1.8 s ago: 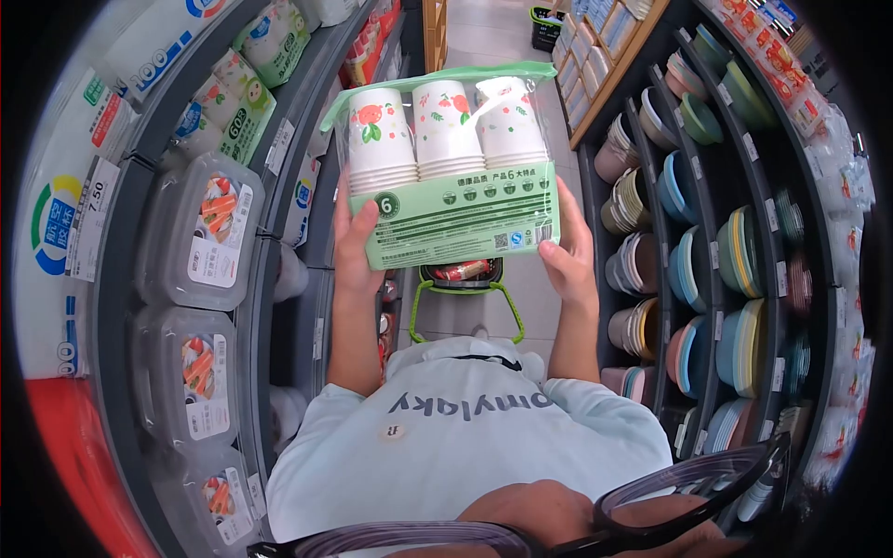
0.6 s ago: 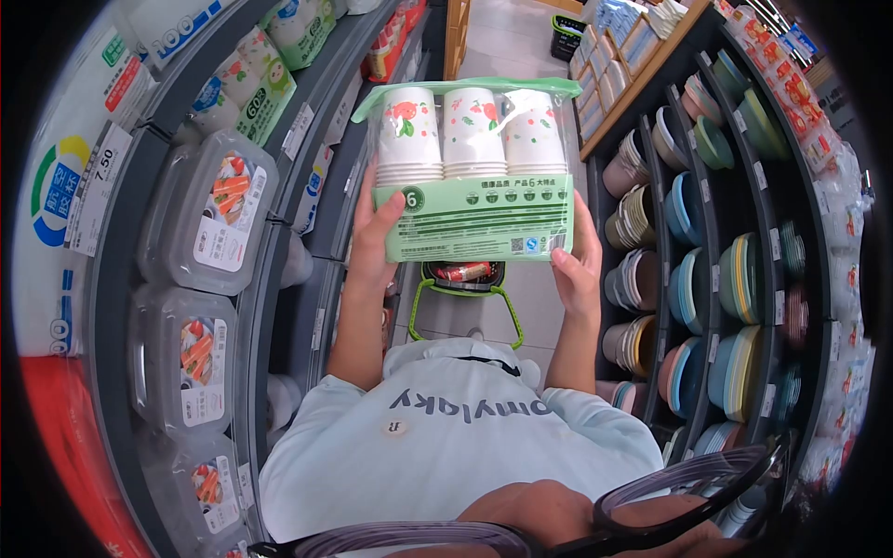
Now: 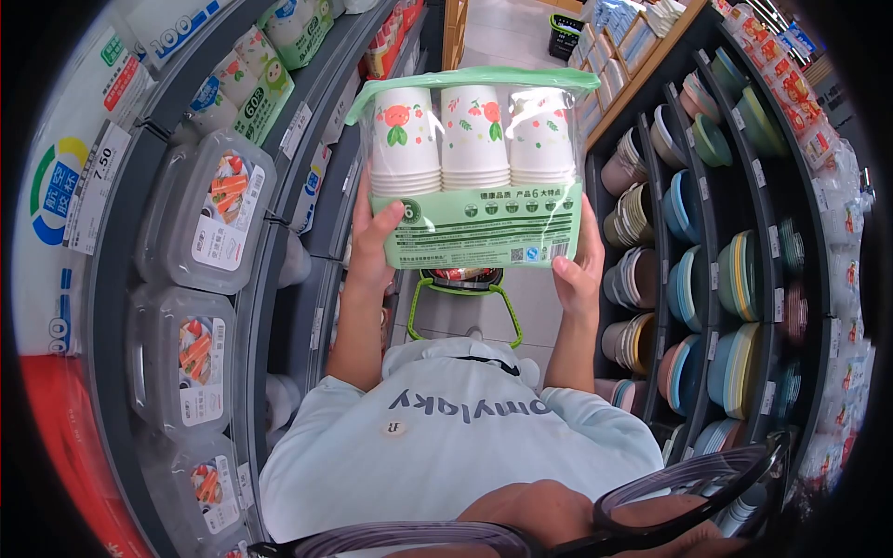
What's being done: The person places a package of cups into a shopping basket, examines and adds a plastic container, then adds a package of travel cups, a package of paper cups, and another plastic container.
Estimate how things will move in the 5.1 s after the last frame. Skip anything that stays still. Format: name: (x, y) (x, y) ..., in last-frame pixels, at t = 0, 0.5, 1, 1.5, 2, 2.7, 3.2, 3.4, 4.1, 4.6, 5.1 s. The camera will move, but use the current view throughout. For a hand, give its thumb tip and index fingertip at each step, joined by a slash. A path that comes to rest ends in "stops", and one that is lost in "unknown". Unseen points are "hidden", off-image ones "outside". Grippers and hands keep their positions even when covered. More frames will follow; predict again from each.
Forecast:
green pack of paper cups: (474, 170) (450, 193) (441, 205) (465, 282) (503, 297) (473, 202) (462, 175) (461, 171) (467, 156) (477, 137) (482, 127)
red pack of paper cups: (465, 275) (465, 275) (465, 275) (465, 275) (465, 275) (465, 275) (465, 275) (460, 247) (467, 225) (476, 203) (482, 190)
pack of clear plastic food containers: hidden hidden hidden (461, 243) (461, 243) (461, 243) (461, 243) (467, 220) (474, 199) (483, 177) (489, 164)
black wheeled shopping basket with green handle: (466, 280) (466, 280) (466, 280) (466, 280) (488, 200) (471, 156) (463, 147) (461, 149) (469, 145) (492, 126) (500, 119)
left hand: (398, 202)/(388, 153) (402, 182)/(434, 178) (445, 219)/(501, 233) (454, 310)/(448, 303) (466, 343)/(448, 342) (457, 324)/(442, 326) (450, 292)/(434, 294) (451, 275)/(435, 274) (448, 252)/(434, 252) (483, 212)/(462, 214) (497, 199)/(476, 203)
right hand: (559, 259)/(569, 190) (510, 301)/(501, 237) (510, 232)/(489, 219) (496, 275)/(482, 274) (520, 291)/(523, 299) (483, 208)/(485, 221) (460, 283)/(467, 283) (456, 266)/(466, 272) (465, 253)/(475, 257) (499, 216)/(506, 222) (521, 201)/(519, 203)

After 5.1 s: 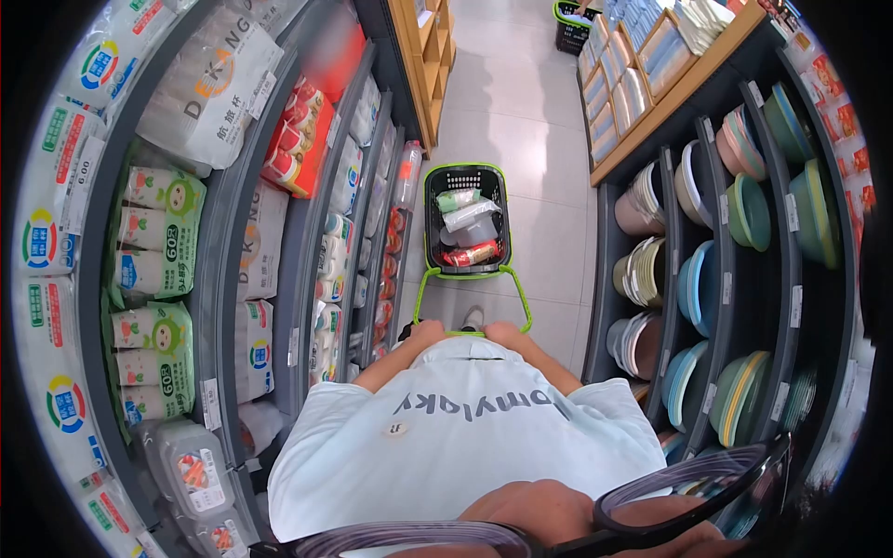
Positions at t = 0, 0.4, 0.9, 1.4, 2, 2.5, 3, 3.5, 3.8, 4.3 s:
green pack of paper cups: (458, 199) (454, 186) (443, 158) (438, 144) (453, 126) stops
red pack of paper cups: (470, 254) (471, 245) (465, 226) (460, 224) (462, 229) (462, 229) (463, 229) (461, 214) (444, 192) (464, 149)
pack of clear plastic food containers: (474, 232) (473, 221) (461, 195) (454, 182) (460, 164) stops
black wheeled shopping basket with green handle: (466, 220) (463, 207) (455, 180) (451, 173) (460, 167) stops
left hand: (457, 339)/(438, 334) (446, 320)/(436, 318) (442, 275)/(434, 274) (437, 234)/(421, 248) (431, 238)/(423, 242) (438, 203)/(435, 201) (442, 210)/(442, 216) (438, 188)/(442, 195) (447, 150)/(450, 154) (413, 119)/(407, 113)
right hand: (484, 342)/(485, 337) (485, 323)/(483, 318) (468, 262)/(479, 270) (460, 239)/(476, 248) (473, 247)/(484, 255) (472, 211)/(477, 212) (468, 212)/(472, 212) (472, 200)/(475, 182) (470, 177)/(473, 159) (506, 111)/(500, 115)

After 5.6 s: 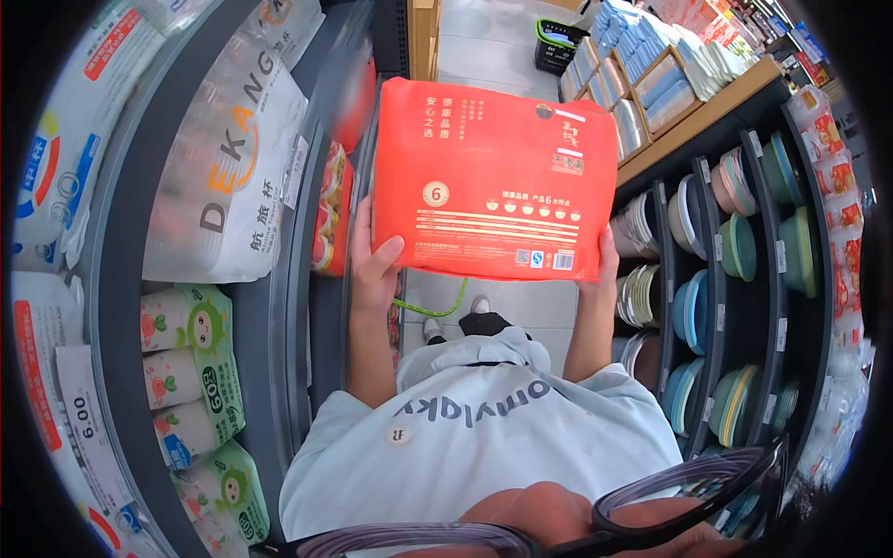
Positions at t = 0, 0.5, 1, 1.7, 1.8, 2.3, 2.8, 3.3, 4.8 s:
red pack of paper cups: (494, 181) (555, 160) (497, 154) (455, 262) (426, 277) (351, 361) (322, 342) (328, 351) (323, 335)
pack of clear plastic food containers: (466, 208) (466, 208) (466, 208) (466, 208) (466, 208) (466, 208) (466, 208) (466, 208) (460, 227)
left hand: (396, 238)/(383, 190) (525, 258)/(486, 188) (497, 250)/(495, 208) (437, 369)/(402, 303) (422, 369)/(377, 332) (337, 432)/(320, 428) (330, 409)/(320, 413) (320, 401)/(308, 405) (334, 380)/(313, 392)
right hand: (610, 232)/(580, 198) (590, 245)/(629, 189) (514, 291)/(526, 241) (513, 225)/(497, 175) (474, 254)/(456, 200) (365, 334)/(340, 302) (335, 319)/(316, 294) (353, 359)/(325, 333) (456, 341)/(468, 339)

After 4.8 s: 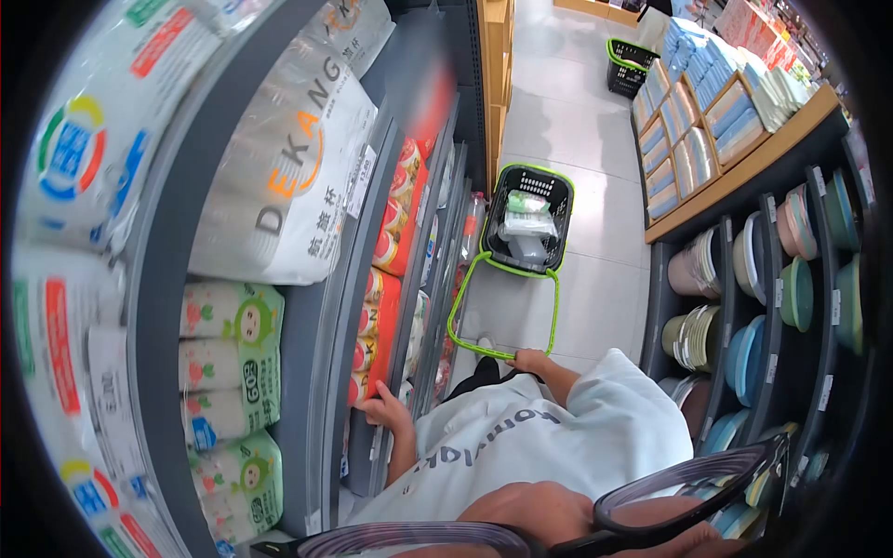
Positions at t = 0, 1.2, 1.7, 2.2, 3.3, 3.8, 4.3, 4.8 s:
green pack of paper cups: (527, 204) (558, 327) (550, 380) (510, 440) (508, 512) (515, 533) (490, 550) outside
pack of clear plastic food containers: (526, 248) (559, 363) (550, 412) (504, 462) (512, 522) (519, 541) (493, 554) outside
black wheeled shopping basket with green handle: (527, 220) (558, 335) (549, 382) (509, 433) (512, 494) (517, 513) (495, 527) (466, 544)
left hand: (377, 383)/(355, 391) (530, 440)/(517, 433) (517, 469)/(498, 461) (477, 503)/(457, 492) (494, 547)/(476, 537) outside/(479, 549) outside outside
right hand: (506, 362)/(518, 362) (553, 440)/(569, 433) (537, 472)/(549, 466) (494, 502)/(511, 499) (509, 544)/(522, 536) outside/(526, 551) outside outside

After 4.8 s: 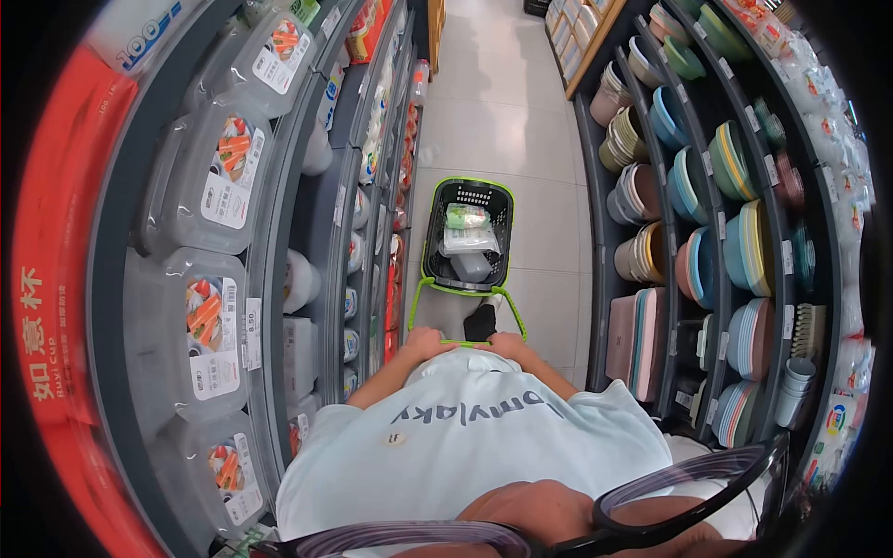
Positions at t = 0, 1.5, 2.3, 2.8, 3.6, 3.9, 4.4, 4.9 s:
green pack of paper cups: (467, 216) (461, 242) stops
pack of clear plastic food containers: (470, 265) (467, 311) (474, 300) (449, 270) (418, 249) (399, 282) (344, 292) (345, 348)
black wheeled shopping basket with green handle: (467, 234) (467, 281) stops
left hand: (458, 347)/(433, 345) (459, 308)/(450, 313) (459, 304)/(458, 312) (430, 288)/(426, 272) (397, 311)/(376, 255) (374, 319)/(329, 265) (344, 343)/(296, 331) (359, 401)/(323, 405)
right hand: (476, 347)/(494, 351) (469, 298)/(472, 292) (460, 312)/(466, 296) (463, 284)/(480, 260) (489, 259)/(473, 214) (459, 263)/(442, 209) (385, 248)/(367, 235) (379, 317)/(362, 294)

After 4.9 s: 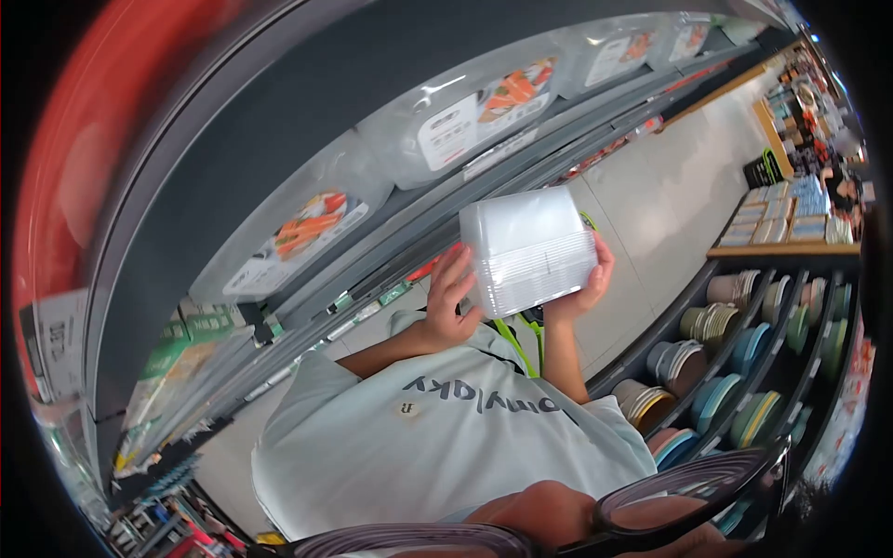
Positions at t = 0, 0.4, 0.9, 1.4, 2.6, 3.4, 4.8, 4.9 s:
green pack of paper cups: (571, 259) (571, 259) (571, 259) (571, 259) (589, 241) (614, 235) (659, 204) (663, 198)
pack of clear plastic food containers: (527, 251) (472, 242) (450, 225) (440, 234) (450, 216) (450, 216) hidden hidden
black wheeled shopping basket with green handle: (547, 286) (547, 286) (547, 286) (547, 286) (579, 252) (595, 245) (638, 212) (642, 208)
left hand: (481, 297)/(472, 273) (441, 292)/(418, 267) (409, 261)/(387, 247) (403, 251)/(393, 251) (486, 281)/(496, 281) (779, 332)/(810, 349) (619, 254)/(610, 249) (630, 245)/(618, 236)
right hand: (602, 268)/(591, 236) (544, 237)/(529, 211) (501, 202)/(505, 175) (477, 190)/(478, 173) (505, 319)/(513, 315) (547, 310)/(554, 311) (645, 281)/(643, 282) (652, 268)/(652, 272)

